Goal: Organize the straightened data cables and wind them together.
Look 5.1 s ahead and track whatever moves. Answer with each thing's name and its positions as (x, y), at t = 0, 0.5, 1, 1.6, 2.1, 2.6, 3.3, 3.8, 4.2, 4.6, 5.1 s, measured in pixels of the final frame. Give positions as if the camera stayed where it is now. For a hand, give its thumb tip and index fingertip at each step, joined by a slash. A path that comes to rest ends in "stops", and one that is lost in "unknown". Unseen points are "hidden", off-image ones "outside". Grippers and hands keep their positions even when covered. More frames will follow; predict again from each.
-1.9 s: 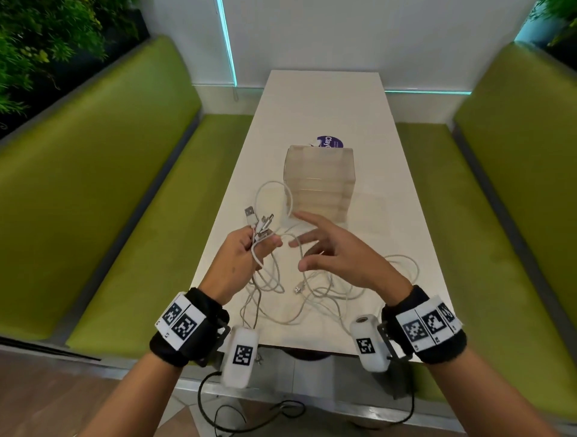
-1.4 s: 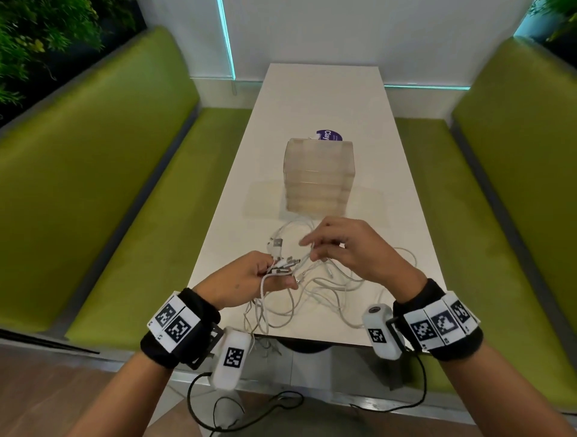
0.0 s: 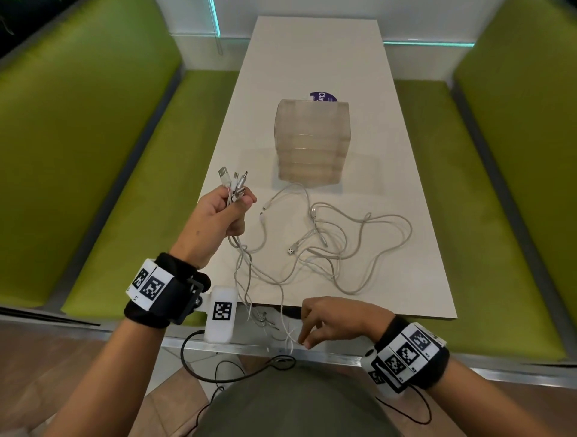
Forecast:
bundle of white data cables: (237, 228) (243, 236) (247, 235) (254, 232) (270, 215) (272, 210) (267, 209) (250, 218) (183, 207) (201, 206) (231, 236)
long white data cable: (365, 241) (365, 241) (362, 236) (351, 212) (322, 224) (337, 208) hidden hidden hidden hidden hidden
left hand: (246, 199)/(250, 201) (255, 208)/(260, 209) (259, 205)/(260, 216) (262, 196)/(268, 209) (269, 179)/(284, 183) (267, 179)/(278, 174) (253, 169)/(268, 180) (233, 155)/(245, 176) (139, 139)/(159, 158) (154, 138)/(173, 154) (244, 204)/(247, 207)
right hand: (304, 345)/(298, 341) (315, 264)/(309, 260) (362, 243)/(365, 244) (361, 193)/(361, 183) (295, 206)/(294, 204) (286, 210)/(283, 210) (267, 226)/(257, 209) (269, 244)/(275, 253) (297, 214)/(297, 221) (252, 266)/(250, 259) (298, 191)/(298, 199)

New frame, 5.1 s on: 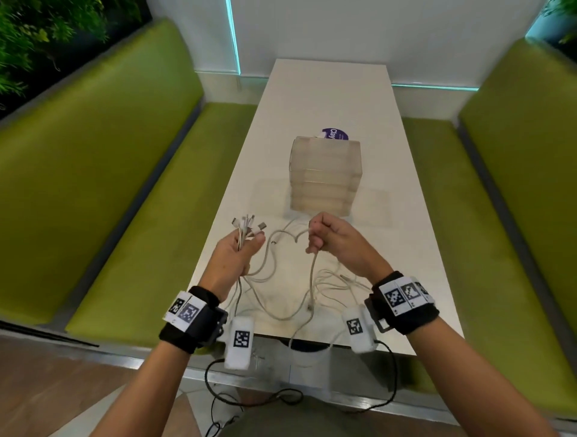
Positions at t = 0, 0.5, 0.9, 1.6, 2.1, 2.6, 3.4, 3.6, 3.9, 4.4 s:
bundle of white data cables: (245, 266) (282, 264) (276, 260) (213, 238) (285, 249) (228, 241) (280, 266) (266, 269) (249, 272) (272, 298)
left hand: (259, 235)/(261, 238) (299, 248)/(304, 258) (291, 231)/(292, 244) (197, 188)/(202, 208) (299, 221)/(296, 242) (227, 192)/(231, 212) (295, 243)/(294, 259) (280, 243)/(282, 258) (271, 245)/(256, 260) (302, 282)/(287, 288)
right hand: (311, 225)/(312, 234) (315, 214)/(313, 222) (295, 232)/(302, 226) (341, 244)/(337, 253) (300, 226)/(300, 234) (323, 255)/(321, 263) (309, 290)/(305, 303) (316, 331)/(314, 339) (311, 355)/(313, 352) (312, 301)/(306, 303)

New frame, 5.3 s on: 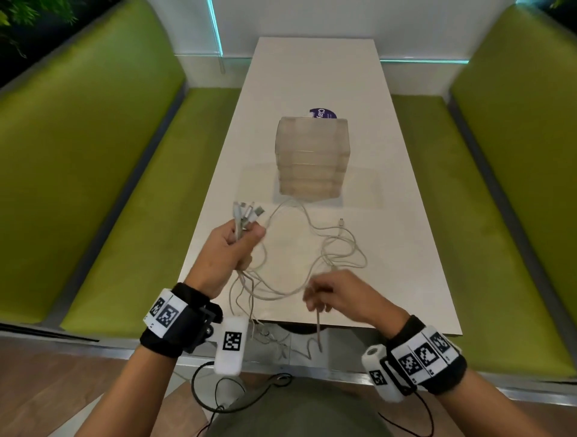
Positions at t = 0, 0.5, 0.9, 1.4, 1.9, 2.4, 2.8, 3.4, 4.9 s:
bundle of white data cables: (243, 266) (252, 262) (249, 259) (237, 263) (245, 256) (261, 240) (264, 239) (251, 240) (238, 233)
thin white data cable: (313, 228) (313, 228) (313, 228) (317, 240) (291, 241) (293, 244) (296, 256) (294, 204) (276, 217)
left hand: (266, 229)/(255, 238) (258, 224)/(264, 229) (257, 225)/(261, 230) (239, 226)/(248, 233) (247, 220)/(258, 229) (259, 204)/(276, 205) (260, 199)/(268, 203) (252, 191)/(266, 204) (240, 191)/(240, 206)
right hand: (311, 297)/(305, 301) (320, 267)/(337, 266) (319, 247)/(334, 256) (337, 237)/(341, 233) (302, 225)/(291, 221) (272, 230)/(274, 230) (272, 227)/(275, 233) (313, 180)/(309, 200) (275, 211)/(284, 206)

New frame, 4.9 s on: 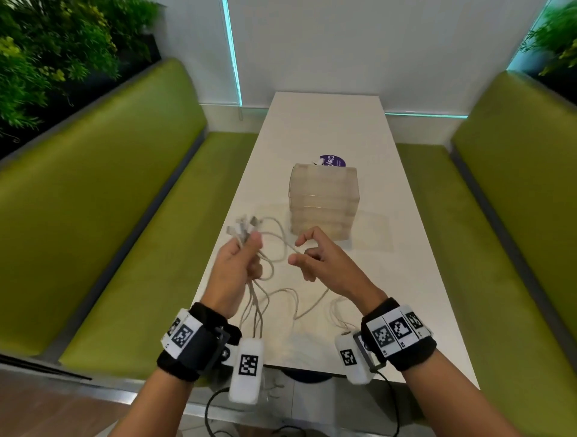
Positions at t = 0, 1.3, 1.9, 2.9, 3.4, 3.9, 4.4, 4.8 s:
bundle of white data cables: (253, 275) (232, 260) (237, 273) (254, 317) (249, 300) (259, 297) (271, 309) (278, 309)
thin white data cable: (298, 266) (288, 286) (290, 314) (306, 335) (296, 332) hidden hidden hidden
short white data cable: (343, 313) (343, 313) (343, 313) (343, 313) (343, 313) (348, 308) (315, 310) (317, 305)
left hand: (258, 234)/(257, 249) (229, 231)/(230, 239) (237, 242)/(240, 253) (270, 276)/(273, 287) (247, 250)/(258, 262) (268, 253)/(271, 264) (298, 281)/(301, 280) (305, 279)/(302, 294)
right hand: (289, 255)/(298, 250) (296, 307)/(302, 313) (301, 366)/(298, 367) (319, 319)/(315, 323) (327, 387)/(326, 384) (346, 334)/(352, 319) (328, 302)/(318, 303) (317, 295)/(319, 292)

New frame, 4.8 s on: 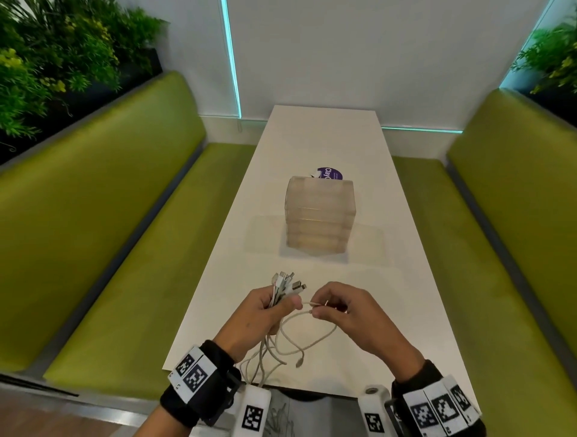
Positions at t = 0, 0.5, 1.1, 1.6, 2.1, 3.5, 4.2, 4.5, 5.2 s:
bundle of white data cables: (271, 326) (268, 327) (252, 314) (266, 319) (246, 313) (266, 335) (299, 309) (303, 311) (285, 329)
short white data cable: (307, 329) (300, 306) (306, 330) (285, 321) (304, 350) hidden hidden hidden hidden
left hand: (299, 295)/(296, 310) (289, 286)/(289, 303) (254, 265)/(260, 280) (273, 268)/(276, 286) (244, 267)/(253, 282) (278, 281)/(278, 298) (313, 312)/(323, 314) (319, 315)/(324, 311) (315, 294)/(298, 320)
right hand: (311, 312)/(313, 309) (316, 304)/(334, 306) (316, 363)/(317, 374) (291, 331)/(289, 334) (334, 401)/(329, 399) (311, 379)/(301, 342) (295, 300)/(290, 281) (296, 298)/(291, 286) (312, 315)/(300, 258)

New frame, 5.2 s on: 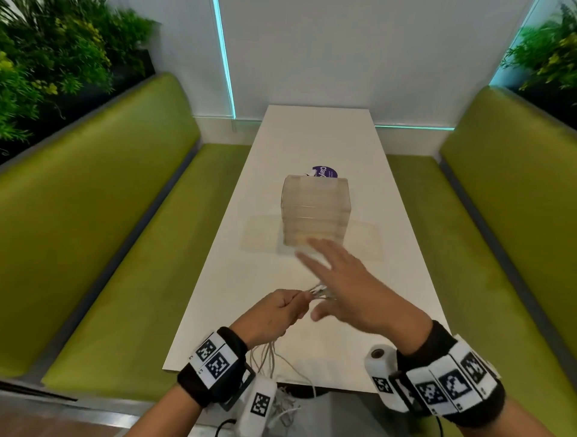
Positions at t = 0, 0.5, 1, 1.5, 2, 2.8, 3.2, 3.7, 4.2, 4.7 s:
bundle of white data cables: (284, 324) (294, 305) (296, 295) (297, 312) (296, 308) (329, 288) (300, 329) (299, 333) (283, 327) (284, 340)
left hand: (312, 290)/(296, 315) (310, 308)/(309, 309) (296, 258)/(308, 262) (306, 264)/(311, 274) (313, 260)/(322, 273) (312, 316)/(300, 337) (301, 283)/(311, 335) (318, 326)/(301, 342) (308, 310)/(297, 326) (311, 331)/(300, 349)
right hand: (310, 310)/(297, 255) (315, 281)/(328, 299) (292, 295)/(296, 310) (286, 314)/(280, 328) (285, 311)/(288, 337) (322, 274)/(323, 299) (325, 332)/(322, 347) (307, 338)/(309, 340) (299, 333)/(297, 306) (299, 345)/(302, 338)

